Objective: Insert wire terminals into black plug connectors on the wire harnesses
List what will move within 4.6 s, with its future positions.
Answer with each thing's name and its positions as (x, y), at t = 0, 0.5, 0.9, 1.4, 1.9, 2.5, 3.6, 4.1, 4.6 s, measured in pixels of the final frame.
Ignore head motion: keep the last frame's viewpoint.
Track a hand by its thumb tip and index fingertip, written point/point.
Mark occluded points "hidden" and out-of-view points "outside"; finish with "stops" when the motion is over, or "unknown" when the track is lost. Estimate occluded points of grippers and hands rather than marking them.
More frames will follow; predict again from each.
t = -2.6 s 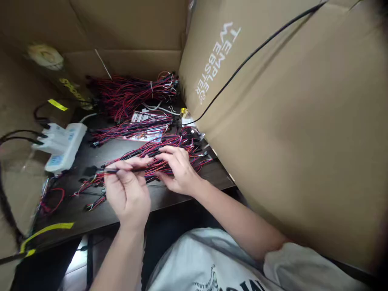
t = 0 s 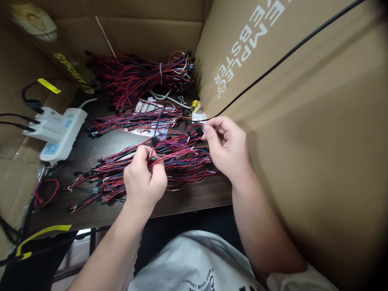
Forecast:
red, blue and black wire harness with black plugs: (167, 133) (188, 143) (184, 142) (210, 158) (208, 161) (207, 156) (183, 173) (182, 161) (182, 144)
left hand: (157, 160)/(156, 160) (152, 148)/(158, 151) unknown
right hand: (207, 126)/(204, 131) (245, 134)/(240, 135) (236, 136)/(237, 139) (232, 135)/(232, 138) (233, 135)/(230, 137) (235, 138)/(219, 144) (185, 191)/(177, 191) (183, 177)/(176, 173) (200, 162)/(195, 159)

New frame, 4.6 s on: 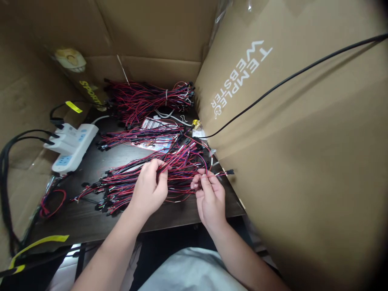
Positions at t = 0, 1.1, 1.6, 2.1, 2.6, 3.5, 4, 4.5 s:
red, blue and black wire harness with black plugs: (185, 158) (184, 160) (182, 178) (183, 184) (181, 179) (176, 190) (176, 187) (179, 173)
left hand: (164, 168)/(167, 169) (166, 176)/(164, 190) (165, 190)/(160, 199) (167, 187)/(160, 195) (161, 184)/(167, 177) (157, 191)/(157, 196) (162, 187)/(173, 178) (170, 139)/(165, 149)
right hand: (201, 174)/(197, 171) (207, 176)/(200, 174) (208, 172)/(201, 181) (210, 170)/(202, 171) (205, 171)/(196, 171) (187, 173)/(184, 166) (185, 169)/(183, 166) (192, 167)/(182, 163)

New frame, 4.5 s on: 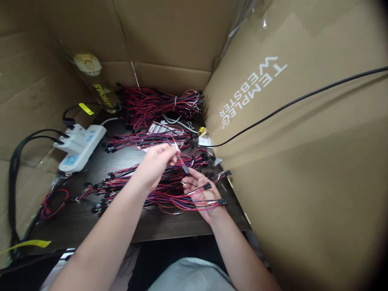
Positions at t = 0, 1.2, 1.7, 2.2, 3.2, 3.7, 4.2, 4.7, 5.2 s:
red, blue and black wire harness with black plugs: (185, 182) (145, 188) (147, 135) (134, 172) (140, 164) (164, 170) (161, 172) (161, 175) (162, 167)
left hand: (178, 147)/(172, 156) (135, 216)/(118, 250) (122, 141)/(106, 158) (136, 155)/(137, 183) unknown
right hand: (198, 177)/(188, 171) (174, 166)/(171, 158) (191, 153)/(191, 158) (156, 179)/(148, 169) (174, 163)/(172, 165) (169, 163)/(168, 165) (172, 166)/(168, 165) (175, 164)/(174, 158) (169, 160)/(173, 161)

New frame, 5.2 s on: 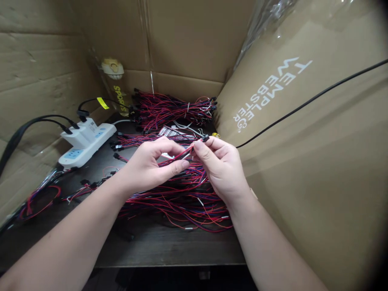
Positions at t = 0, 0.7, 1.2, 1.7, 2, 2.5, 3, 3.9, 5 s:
red, blue and black wire harness with black plugs: (179, 157) (175, 160) (170, 168) (171, 169) (175, 174) (175, 171) (176, 173) (178, 175) (180, 171)
left hand: (188, 164)/(185, 161) (175, 146)/(174, 154) (172, 152)/(168, 159) (174, 157)/(172, 163) (177, 171)/(179, 178) (174, 165)/(174, 171) (174, 167)/(175, 168) (174, 170)/(175, 175) (177, 169)/(176, 175)
right hand: (191, 144)/(193, 150) (188, 150)/(189, 152) (185, 154)/(182, 169) (186, 153)/(185, 171) (187, 153)/(188, 171) (176, 159)/(184, 178) (180, 168)/(179, 175) (182, 176)/(186, 181) (185, 160)/(186, 169)

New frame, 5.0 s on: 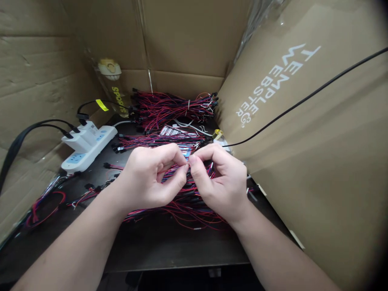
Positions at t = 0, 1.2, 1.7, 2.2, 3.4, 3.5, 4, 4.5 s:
red, blue and black wire harness with black plugs: (187, 171) (187, 175) (185, 177) (185, 181) (178, 185) (178, 185) stops
left hand: (183, 169)/(183, 175) (185, 169)/(184, 175) (182, 167)/(186, 171) (182, 176)/(183, 180) (179, 185)/(176, 188) (180, 184)/(178, 187) (175, 171)/(175, 180) (178, 184)/(172, 190)
right hand: (192, 160)/(193, 169) (190, 169)/(192, 176) (189, 171)/(189, 178) (186, 178)/(191, 187) (184, 187)/(188, 194) (183, 186)/(186, 192) (187, 183)/(191, 193) (189, 183)/(192, 192)

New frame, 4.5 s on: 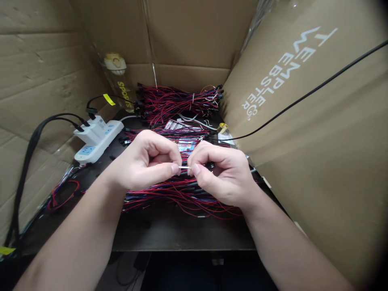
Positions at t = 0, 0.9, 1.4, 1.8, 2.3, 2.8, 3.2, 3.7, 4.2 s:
red, blue and black wire harness with black plugs: (183, 170) (187, 170) (187, 165) (185, 164) (184, 161) (183, 159) (184, 144) (162, 129) (159, 116)
left hand: (181, 172)/(176, 177) (189, 171)/(186, 173) (191, 164)/(183, 169) (187, 157)/(170, 169) (184, 153)/(165, 165) (184, 151)/(167, 164) (166, 145)/(181, 147) (141, 140)/(134, 148) (122, 128)/(126, 115)
right hand: (192, 171)/(195, 179) (192, 171)/(198, 179) (190, 161)/(190, 169) (190, 159)/(190, 168) (194, 157)/(192, 167) (198, 154)/(194, 158) (252, 113)/(244, 120) (238, 114)/(236, 115) (240, 113)/(241, 114)

